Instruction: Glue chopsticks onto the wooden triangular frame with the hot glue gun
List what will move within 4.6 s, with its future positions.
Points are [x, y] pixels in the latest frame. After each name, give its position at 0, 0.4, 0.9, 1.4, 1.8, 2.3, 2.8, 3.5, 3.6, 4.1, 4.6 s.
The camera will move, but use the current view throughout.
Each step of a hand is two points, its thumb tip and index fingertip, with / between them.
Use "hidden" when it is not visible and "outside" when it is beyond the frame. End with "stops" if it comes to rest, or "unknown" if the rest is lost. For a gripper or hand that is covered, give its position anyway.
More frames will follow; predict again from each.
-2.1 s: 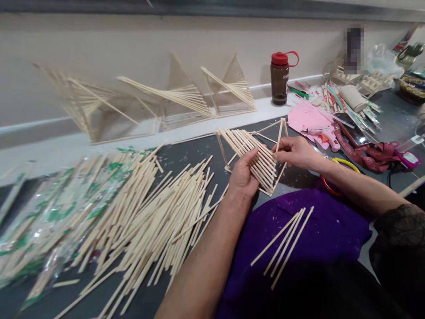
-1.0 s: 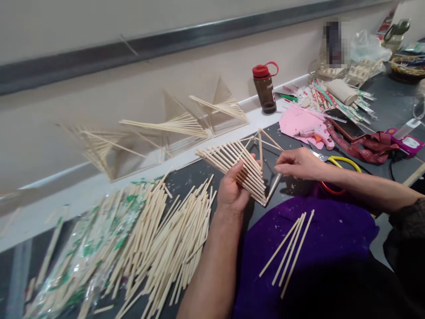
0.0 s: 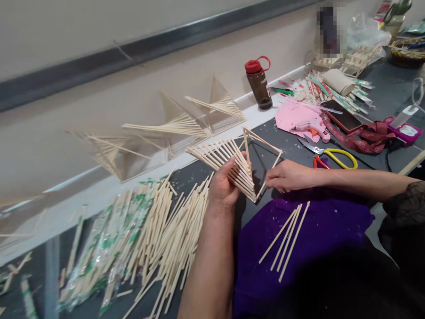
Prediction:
wooden triangular chopstick frame: [239, 164] [236, 162] [233, 158] [236, 153] [223, 154] [239, 163] [252, 160] [252, 157] [251, 156] [247, 156] [240, 160]
left hand: [236, 156]/[244, 155] [230, 152]/[240, 153] [226, 153]/[234, 153] [225, 158]/[227, 154] [213, 157]/[217, 155] [232, 160]/[230, 159] [247, 164]/[246, 158] [244, 161]/[245, 157] [244, 161]/[244, 157] [238, 162]/[239, 158] [236, 162]/[233, 159]
right hand: [271, 187]/[269, 193] [295, 151]/[290, 138] [292, 132]/[291, 135] [299, 124]/[299, 128] [316, 91]/[317, 94] [289, 79]/[291, 86] [282, 133]/[284, 139] [273, 115]/[268, 126] [273, 116]/[268, 126] [277, 108]/[281, 111] [281, 103]/[287, 109]

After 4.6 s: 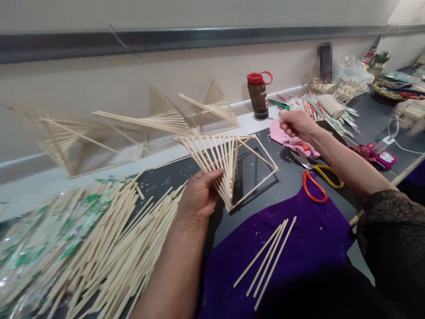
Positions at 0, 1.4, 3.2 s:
wooden triangular chopstick frame: [230, 168] [230, 168] [243, 172]
right hand: [279, 118]/[284, 124] [276, 153]/[276, 152] [290, 81]/[287, 96]

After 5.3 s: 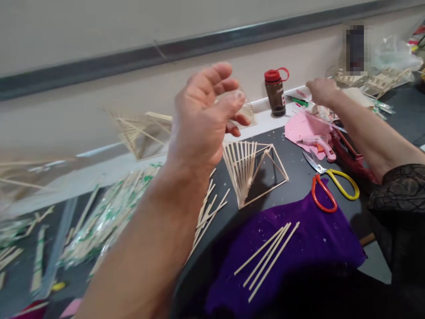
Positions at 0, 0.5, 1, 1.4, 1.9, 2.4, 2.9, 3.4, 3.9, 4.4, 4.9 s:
wooden triangular chopstick frame: [253, 172] [253, 172] [248, 169] [248, 168] [248, 168] [240, 172] [234, 187] [252, 185] [251, 182] [251, 178] [253, 182]
left hand: [244, 98]/[231, 72] [232, 185]/[225, 168] [244, 186]/[246, 180] [248, 190]/[249, 181] [248, 188]/[248, 180] [238, 187]/[240, 180] [222, 199]/[219, 195] [241, 207]/[236, 204] [245, 207]/[245, 201] [243, 200]/[245, 195] [245, 200]/[247, 192]
right hand: [305, 94]/[308, 91] [317, 94]/[322, 102] [264, 190]/[265, 191] [253, 187]/[260, 191] [267, 193]/[273, 201] [253, 201]/[254, 204] [283, 146]/[283, 148] [287, 141]/[288, 142] [279, 135]/[281, 138] [273, 133]/[272, 135] [237, 151]/[239, 158]

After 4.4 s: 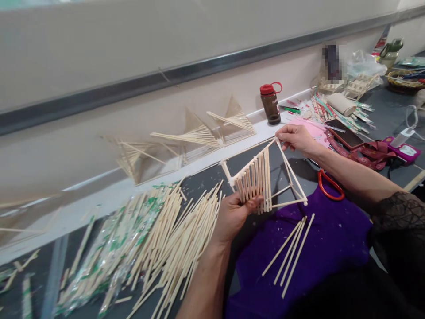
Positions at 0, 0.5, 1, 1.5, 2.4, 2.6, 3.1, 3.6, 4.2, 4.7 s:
wooden triangular chopstick frame: [264, 177] [267, 180] [264, 179] [249, 177] [252, 177] [253, 175] [262, 173] [267, 169] [262, 172] [264, 171]
left hand: [261, 197]/[261, 194] [263, 197]/[262, 191] [261, 194]/[261, 194] [251, 178]/[248, 175] [259, 181]/[250, 170] [262, 181]/[253, 170] [274, 184]/[263, 166] unknown
right hand: [278, 136]/[277, 137] [255, 151]/[256, 157] [251, 141]/[255, 144] [279, 148]/[284, 154] [264, 171]/[267, 173] [266, 167]/[269, 170] [269, 157]/[273, 158] [271, 154]/[278, 158] [302, 140]/[304, 143] [318, 181]/[321, 183]

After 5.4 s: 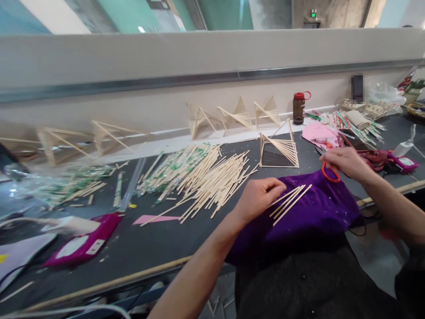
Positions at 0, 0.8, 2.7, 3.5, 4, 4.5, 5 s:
wooden triangular chopstick frame: [280, 149] [279, 148] [287, 150] [289, 147] [285, 148] stops
left hand: [283, 187]/[286, 191] [262, 160]/[266, 158] [273, 168]/[274, 163] [245, 164]/[248, 162] [243, 173]/[246, 173] [243, 180]/[245, 180] [227, 157]/[228, 158]
right hand: [325, 157]/[322, 164] [296, 164]/[300, 165] [298, 126]/[295, 126] [305, 133]/[304, 134] [298, 137]/[299, 137] [299, 141]/[298, 139] [306, 131]/[301, 129]

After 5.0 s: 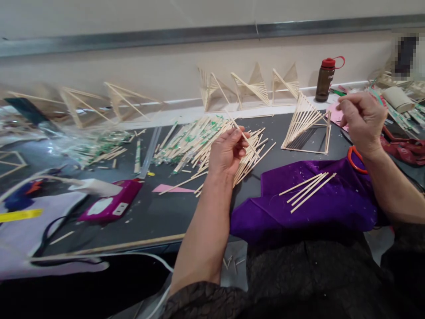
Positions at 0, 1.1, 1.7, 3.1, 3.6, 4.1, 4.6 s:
single wooden chopstick: [242, 135] [304, 134] [319, 109] [310, 118] [310, 117] [310, 117] [308, 121]
left hand: [243, 130]/[244, 130] [289, 149]/[284, 156] [306, 129]/[303, 136] [301, 128]/[310, 130] [301, 127]/[311, 130] [302, 126]/[309, 132] [304, 123]/[308, 134]
right hand: [344, 104]/[337, 102] [322, 113]/[318, 122] [337, 79]/[336, 89] [318, 101]/[321, 104] [319, 101]/[321, 104] [318, 102]/[320, 106] [320, 111]/[315, 114]

